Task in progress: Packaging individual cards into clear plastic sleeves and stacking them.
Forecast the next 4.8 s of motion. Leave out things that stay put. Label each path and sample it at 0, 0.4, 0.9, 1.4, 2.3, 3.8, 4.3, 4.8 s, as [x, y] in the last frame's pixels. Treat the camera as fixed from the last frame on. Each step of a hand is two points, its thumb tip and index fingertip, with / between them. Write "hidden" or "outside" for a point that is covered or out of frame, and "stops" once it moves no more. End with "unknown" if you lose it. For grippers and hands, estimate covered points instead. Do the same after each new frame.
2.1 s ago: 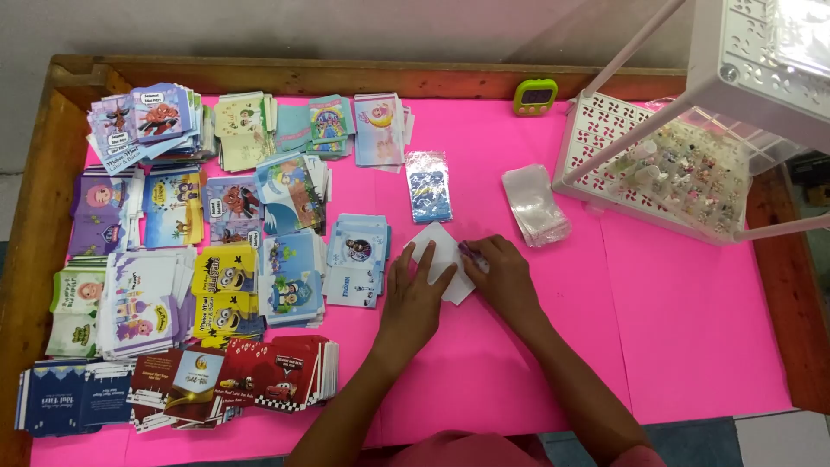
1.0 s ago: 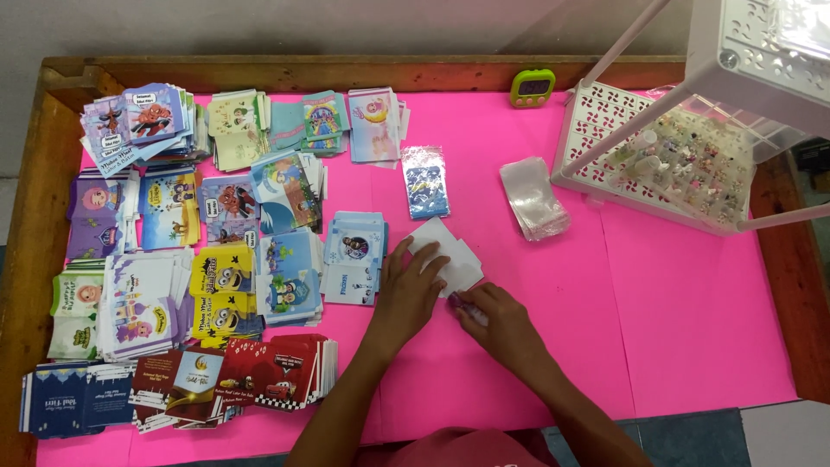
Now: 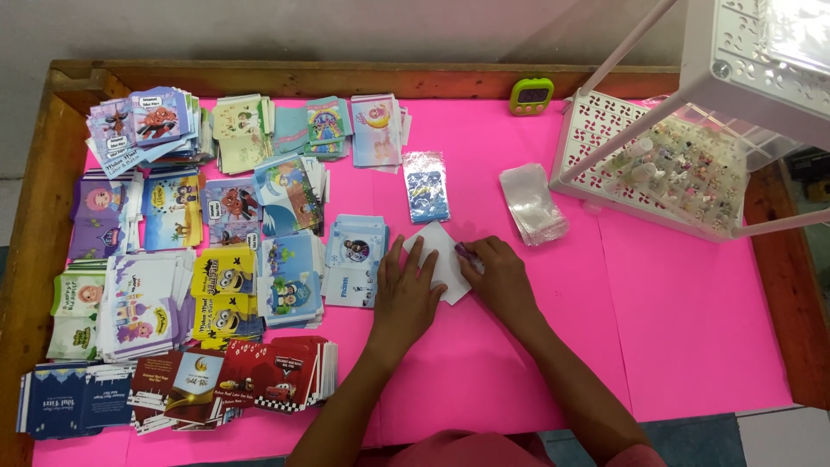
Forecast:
small purple glue tape roller: [469, 257] [471, 259] [478, 293] [487, 287] [476, 263] [466, 317] [557, 250] [572, 257]
left hand: [442, 284]/[435, 256] [443, 284]/[434, 256] [442, 285]/[435, 257] [442, 284]/[435, 256] [443, 286]/[435, 256] [444, 285]/[435, 255] [442, 288]/[450, 265] [465, 315]/[454, 270]
right hand: [460, 260]/[466, 250] [462, 260]/[467, 250] [470, 299]/[474, 288] [476, 292]/[483, 280] [467, 267]/[471, 255] [451, 318]/[458, 308] [546, 258]/[559, 242] [553, 260]/[596, 244]

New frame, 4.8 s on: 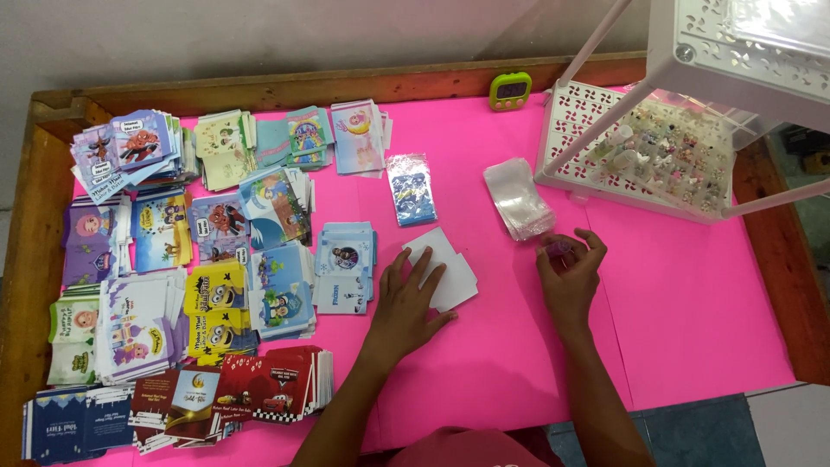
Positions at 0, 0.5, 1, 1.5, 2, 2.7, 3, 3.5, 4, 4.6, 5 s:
left hand: [455, 314]/[442, 269] [439, 303]/[441, 273] [429, 306]/[439, 272] [425, 308]/[438, 271] [424, 308]/[438, 273] [426, 300]/[438, 272] [425, 295]/[437, 271] [426, 295]/[439, 271] [440, 292]/[440, 271] [447, 290]/[438, 276] [453, 273]/[452, 254]
right hand: [540, 253]/[581, 235] [544, 274]/[561, 267] [443, 305]/[455, 320] [442, 306]/[454, 316] [471, 298]/[481, 308] [449, 303]/[460, 315] [437, 309]/[448, 319] [472, 294]/[482, 305] [469, 278]/[474, 274] [469, 257]/[460, 247] [468, 265]/[462, 261]

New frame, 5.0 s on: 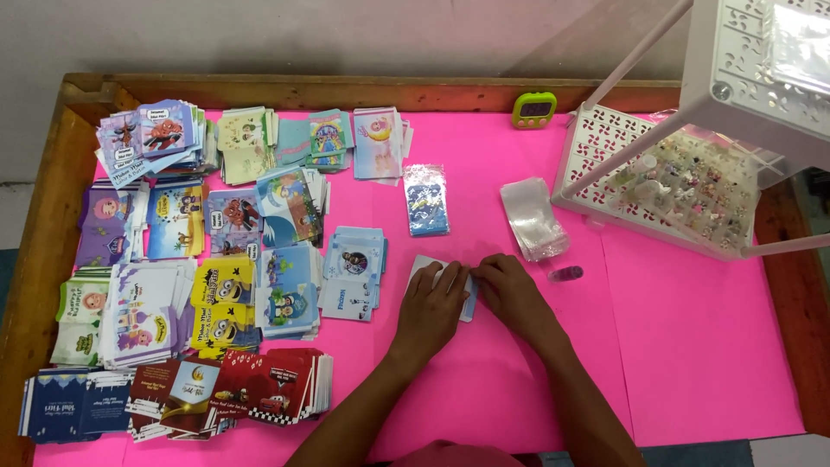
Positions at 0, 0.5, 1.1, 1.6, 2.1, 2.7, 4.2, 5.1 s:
blue printed paper envelope with white inside: [444, 287] [446, 287] [444, 287] [444, 287] [443, 286] [460, 288] [463, 314] [467, 307]
left hand: [464, 291]/[464, 271] [461, 291]/[458, 273] [462, 292]/[455, 279] [462, 291]/[457, 271] [459, 292]/[453, 273] [462, 294]/[457, 281] [446, 306]/[439, 307] [448, 299]/[448, 296]
right hand: [479, 283]/[473, 278] [489, 280]/[483, 277] [460, 267]/[470, 281] [483, 278]/[490, 291] [473, 286]/[481, 278] [479, 263]/[481, 256] [471, 275]/[484, 270] [483, 268]/[495, 271]

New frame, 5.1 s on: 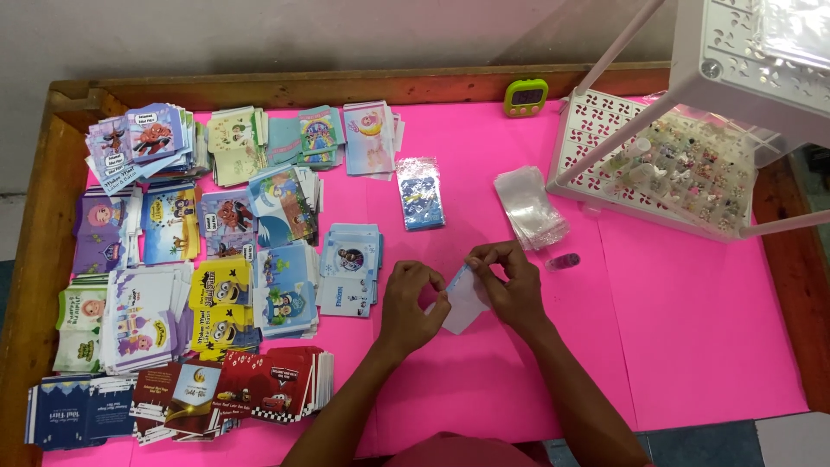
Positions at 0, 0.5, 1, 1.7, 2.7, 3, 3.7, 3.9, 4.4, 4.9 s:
blue printed paper envelope with white inside: [460, 300] [444, 324] [460, 301] [445, 320] [438, 294] [453, 282] [444, 268] [448, 258] [454, 257] [449, 251]
left hand: [441, 293]/[442, 290] [439, 289]/[436, 290] [448, 295]/[446, 283] [440, 280]/[440, 281] [406, 260]/[410, 256] [432, 268]/[428, 255] [417, 262]/[417, 248] [423, 267]/[428, 250] [442, 277]/[431, 254] [440, 274]/[427, 255]
right hand: [475, 260]/[487, 263] [449, 282]/[461, 284] [471, 264]/[491, 264] [452, 284]/[445, 288] [457, 272]/[457, 264] [473, 253]/[469, 255] [460, 278]/[453, 268] [461, 270]/[463, 261] [458, 266]/[474, 244] [454, 276]/[475, 235]

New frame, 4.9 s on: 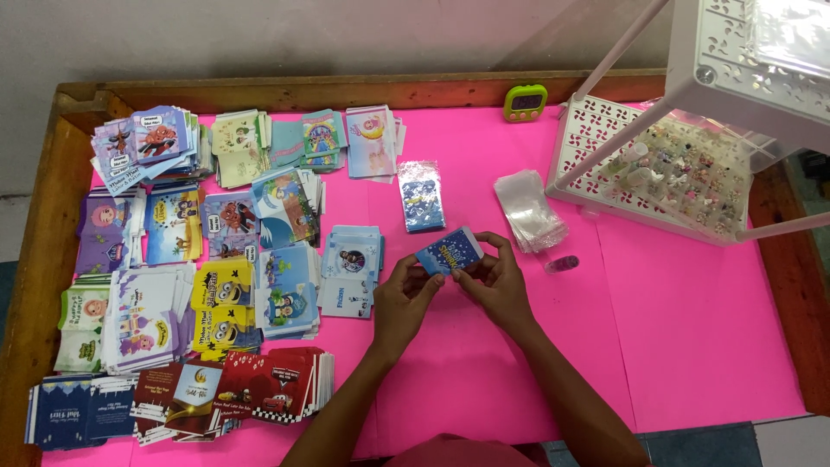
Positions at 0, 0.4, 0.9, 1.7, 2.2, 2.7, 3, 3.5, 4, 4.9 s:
blue printed paper envelope with white inside: [449, 253] [451, 254] [447, 253] [448, 271] [432, 297] [439, 289] [444, 262] [435, 297] [440, 300] [439, 304]
left hand: [439, 276]/[427, 257] [438, 279]/[433, 259] [433, 275]/[427, 257] [453, 278]/[430, 251] [442, 279]/[439, 279] [417, 268]/[416, 267] [470, 309]/[462, 289] [429, 272]/[428, 271] [436, 279]/[439, 279] [441, 280]/[440, 285]
right hand: [453, 278]/[474, 237] [447, 284]/[477, 232] [468, 271]/[495, 225] [466, 261]/[451, 259] [446, 283]/[442, 295] [449, 274]/[434, 293] [461, 266]/[450, 272] [445, 286]/[442, 289] [448, 283]/[442, 284] [449, 288]/[450, 294]

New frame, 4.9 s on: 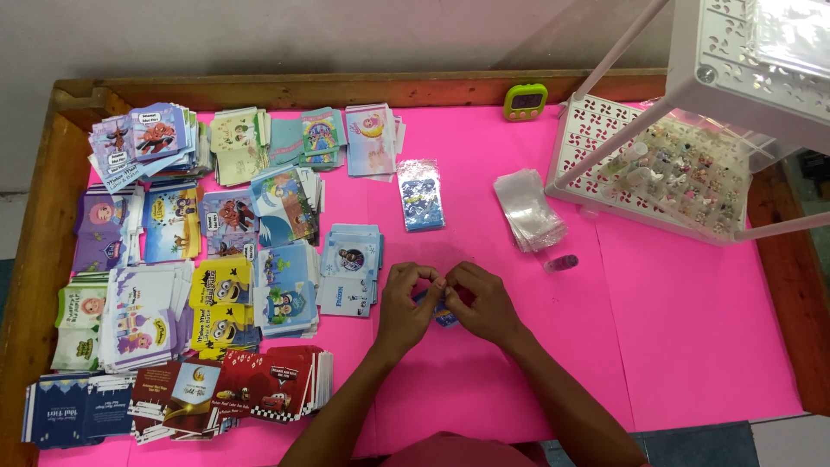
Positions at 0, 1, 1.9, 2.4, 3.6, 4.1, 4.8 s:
blue printed paper envelope with white inside: [440, 302] [414, 279] [455, 264] [428, 249] [440, 255] [454, 290] [450, 298]
left hand: [442, 278]/[440, 283] [391, 259]/[396, 264] [436, 274]/[437, 279] [412, 264]/[413, 271] [425, 269]/[426, 276] [437, 274]/[435, 287] [440, 280]/[437, 282]
right hand: [450, 286]/[450, 292] [450, 279]/[451, 273] [446, 288]/[462, 246] [480, 257]/[499, 229] [480, 256]/[500, 230] [452, 272]/[450, 266] [450, 279]/[443, 278]

